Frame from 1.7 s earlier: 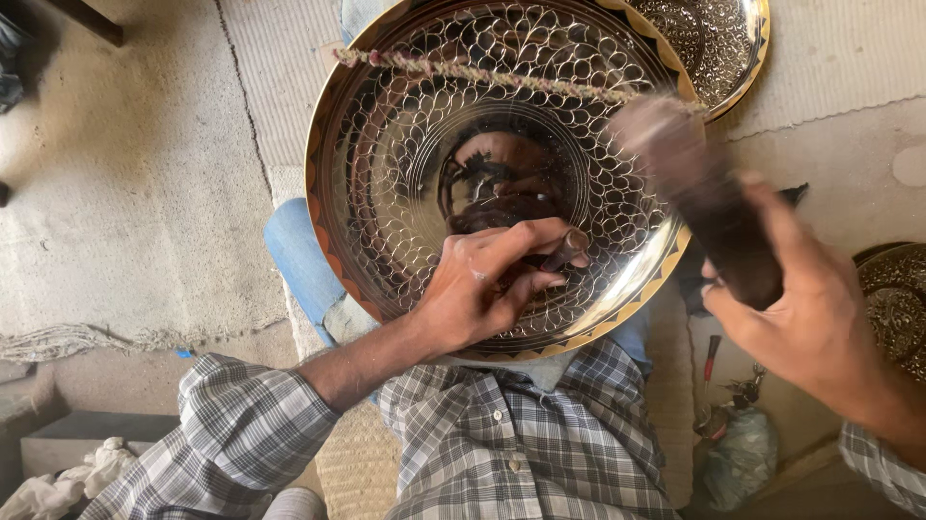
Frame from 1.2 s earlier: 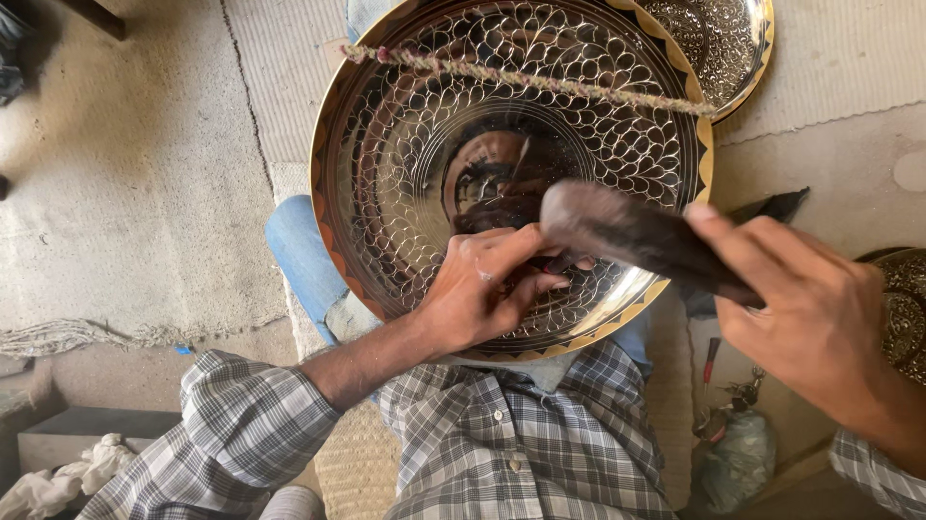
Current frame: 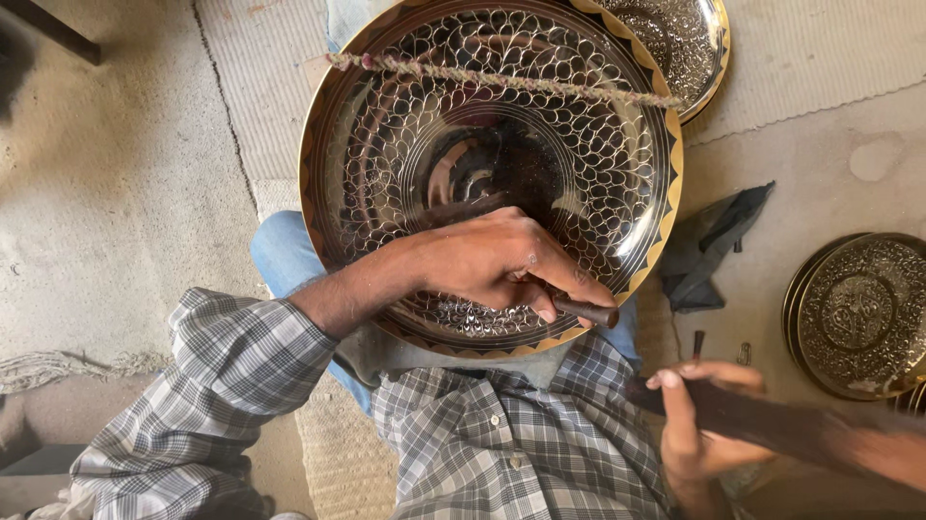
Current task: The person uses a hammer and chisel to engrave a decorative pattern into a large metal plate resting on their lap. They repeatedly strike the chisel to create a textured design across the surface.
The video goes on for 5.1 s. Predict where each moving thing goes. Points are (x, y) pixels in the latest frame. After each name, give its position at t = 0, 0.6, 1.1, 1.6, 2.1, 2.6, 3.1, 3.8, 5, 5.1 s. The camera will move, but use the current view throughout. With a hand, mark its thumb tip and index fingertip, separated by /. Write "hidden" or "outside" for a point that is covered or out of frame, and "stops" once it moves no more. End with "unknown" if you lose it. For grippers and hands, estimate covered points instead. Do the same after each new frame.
dark wooden mallet: (774, 422) (696, 325) (646, 322) (743, 337) (748, 363) (688, 379) (648, 366) (745, 408) (678, 356) (734, 394)
metal chisel: (586, 311) (586, 309) (575, 310) (587, 312) (593, 305) (587, 342) (581, 336) (590, 343) (604, 317) (591, 272)
left hand: (555, 311)/(611, 304) (555, 314)/(611, 302) (543, 304)/(606, 302) (553, 318)/(609, 302) (567, 314)/(622, 292) (554, 346)/(619, 343) (554, 346)/(613, 341) (552, 341)/(610, 340) (552, 314)/(620, 317) (574, 291)/(617, 254)
right hand: (671, 368)/(731, 362) (653, 354)/(727, 318) (668, 356)/(711, 326) (677, 358)/(721, 328) (682, 356)/(711, 337) (643, 378)/(712, 368) (669, 372)/(708, 372) (679, 373)/(706, 367) (674, 368)/(724, 346) (658, 364)/(711, 349)

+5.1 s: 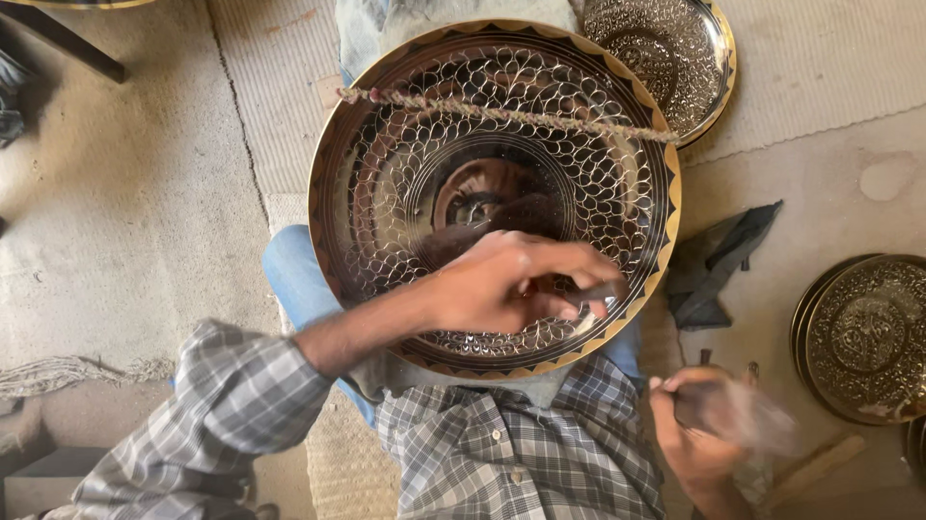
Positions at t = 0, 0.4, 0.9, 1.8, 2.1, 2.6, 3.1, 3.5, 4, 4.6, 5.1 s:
dark wooden mallet: (731, 413) (705, 324) (826, 423) (678, 343) (754, 328) (693, 347) (674, 349) (672, 324) (701, 313) (831, 317) (654, 305)
metal chisel: (590, 292) (579, 306) (594, 343) (591, 347) (595, 347) (596, 348) (583, 346) (591, 327) (592, 307) (590, 307) (585, 312)
left hand: (574, 310)/(615, 275) (572, 344)/(603, 280) (567, 366)/(619, 327) (564, 361)/(618, 341) (565, 365)/(616, 330) (547, 354)/(622, 326) (564, 352)/(615, 326) (572, 341)/(619, 305) (583, 339)/(608, 281) (579, 339)/(606, 287) (575, 340)/(603, 293)
right hand: (657, 381)/(709, 368) (638, 369)/(657, 351) (723, 400)/(788, 378) (702, 376)/(741, 320) (706, 375)/(736, 324) (726, 381)/(751, 319) (730, 367)/(746, 317) (703, 369)/(726, 328) (639, 353)/(662, 338) (723, 356)/(757, 309) (703, 333)/(700, 277)

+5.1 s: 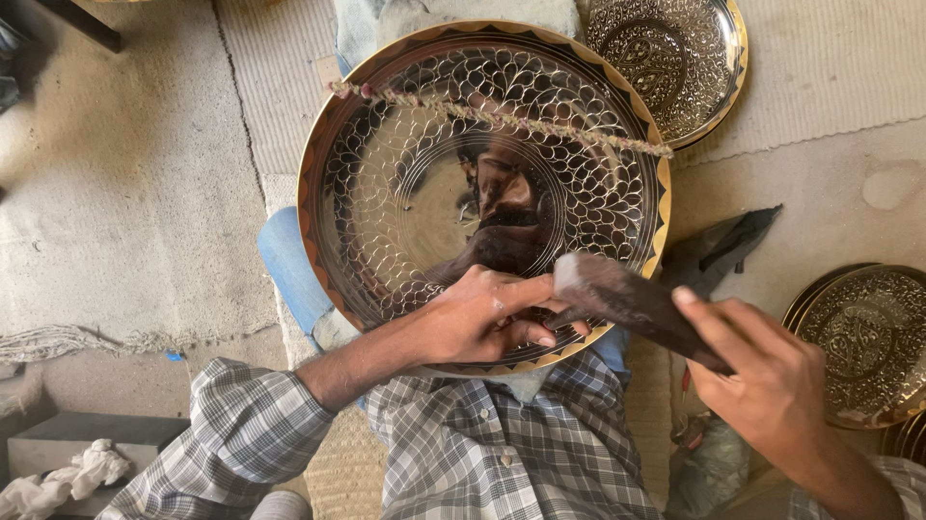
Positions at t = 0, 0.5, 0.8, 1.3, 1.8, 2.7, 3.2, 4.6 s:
dark wooden mallet: (639, 308) (714, 282) (648, 311) (675, 302) (797, 267) (703, 284) (818, 372) (713, 264)
right hand: (687, 338)/(687, 283) (696, 354)/(736, 261) (713, 352)/(692, 278) (710, 348)/(722, 279) (710, 333)/(748, 283) (625, 338)/(665, 309) (739, 359)/(801, 332) (685, 337)/(730, 248)

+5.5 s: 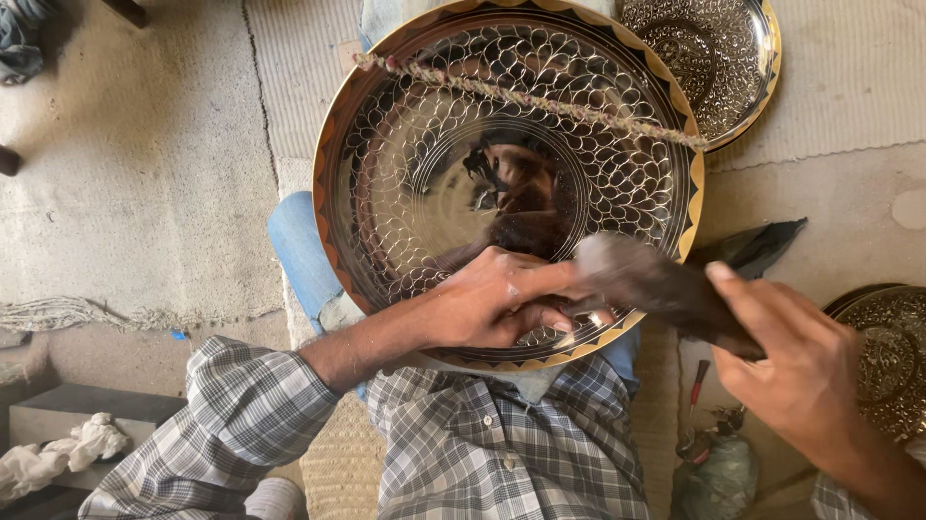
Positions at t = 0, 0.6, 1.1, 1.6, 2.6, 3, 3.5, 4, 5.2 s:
dark wooden mallet: (668, 293) (733, 283) (714, 262) (669, 277) (679, 270) (685, 268) (768, 224) (739, 311) (760, 262)
metal chisel: (584, 305) (586, 291) (586, 290) (584, 293) (588, 292) (578, 273) (584, 278) (579, 271) (593, 290)
left hand: (569, 324)/(606, 285) (572, 315)/(601, 270) (567, 318)/(600, 265) (566, 317)/(595, 275) (565, 310)/(600, 269) (570, 299)/(588, 255) (566, 304)/(590, 256) (574, 298)/(603, 252) (568, 314)/(606, 270)
right hand: (719, 336)/(725, 271) (728, 323)/(793, 276) (706, 322)/(754, 249) (704, 322)/(728, 255) (719, 324)/(738, 240) (725, 312)/(747, 240) (714, 308)/(767, 217) (634, 333)/(699, 296) (712, 320)/(764, 258)

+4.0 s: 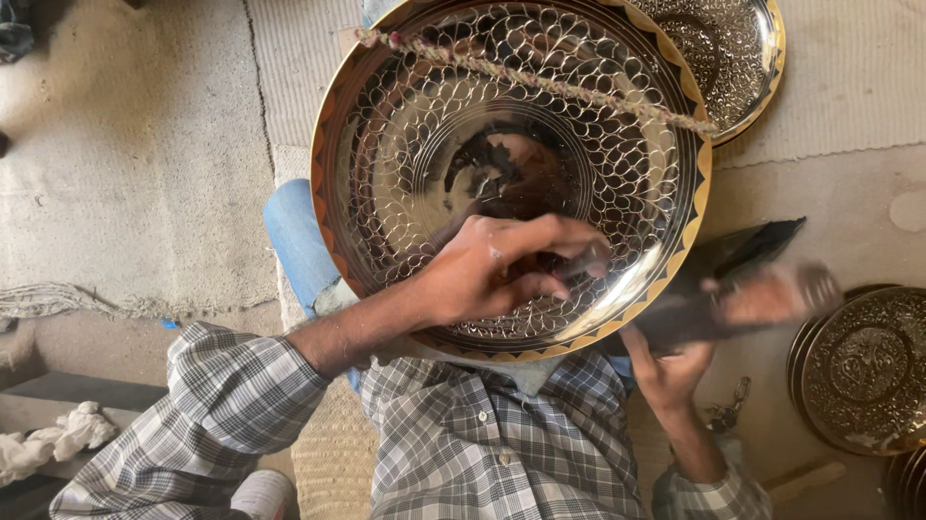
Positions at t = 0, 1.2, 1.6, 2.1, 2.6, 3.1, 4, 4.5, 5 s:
dark wooden mallet: (738, 308) (762, 257) (763, 252) (689, 271) (673, 278) (703, 266) (670, 290) (773, 283) (680, 291)
metal chisel: (583, 261) (596, 280) (597, 280) (591, 284) (586, 287) (589, 254) (588, 289) (608, 290) (587, 285)
left hand: (577, 288)/(607, 242) (571, 305)/(610, 261) (573, 303)/(615, 260) (571, 306)/(614, 266) (570, 303)/(617, 264) (586, 284)/(614, 229) (576, 302)/(623, 272) (567, 291)/(623, 274) (580, 305)/(622, 274)
right hand: (633, 328)/(699, 292) (712, 315)/(767, 253) (710, 308)/(766, 236) (725, 306)/(749, 244) (733, 304)/(730, 248) (716, 308)/(755, 246) (722, 320)/(732, 277) (712, 322)/(736, 286) (738, 317)/(744, 269)

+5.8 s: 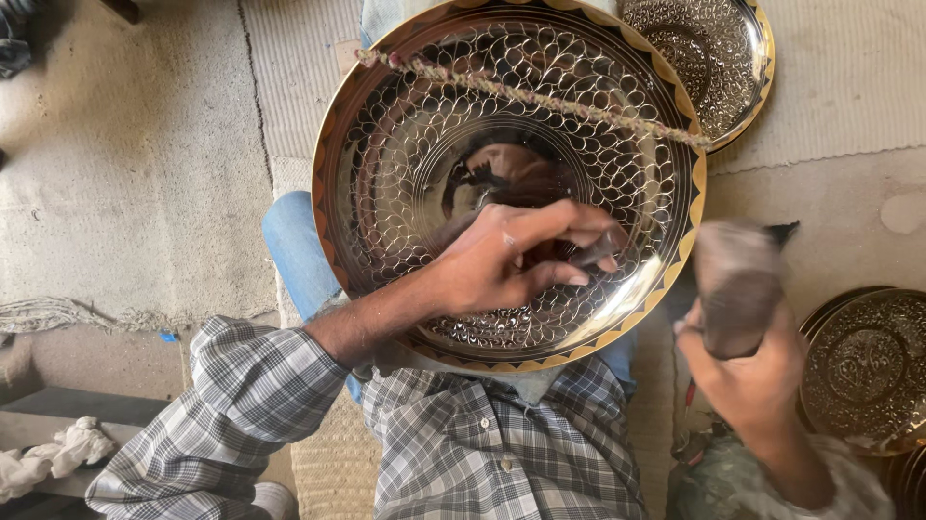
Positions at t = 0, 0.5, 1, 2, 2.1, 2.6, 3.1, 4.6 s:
dark wooden mallet: (736, 289) (811, 342) (688, 286) (690, 278) (793, 265) (851, 289) (756, 288) (731, 371)
metal chisel: (598, 250) (613, 279) (606, 283) (605, 283) (612, 282) (614, 268) (570, 235) (485, 321)
left hand: (587, 282)/(614, 230) (584, 300)/(635, 259) (577, 290)/(632, 266) (571, 283)/(626, 264) (584, 294)/(634, 265) (589, 294)/(630, 247) (563, 266)/(584, 209) (483, 334)/(505, 298)
right hand: (690, 326)/(724, 290) (702, 342)/(819, 319) (699, 334)/(767, 287) (722, 328)/(779, 263) (724, 328)/(767, 259) (738, 310)/(797, 282) (690, 330)/(751, 287) (624, 344)/(704, 316)

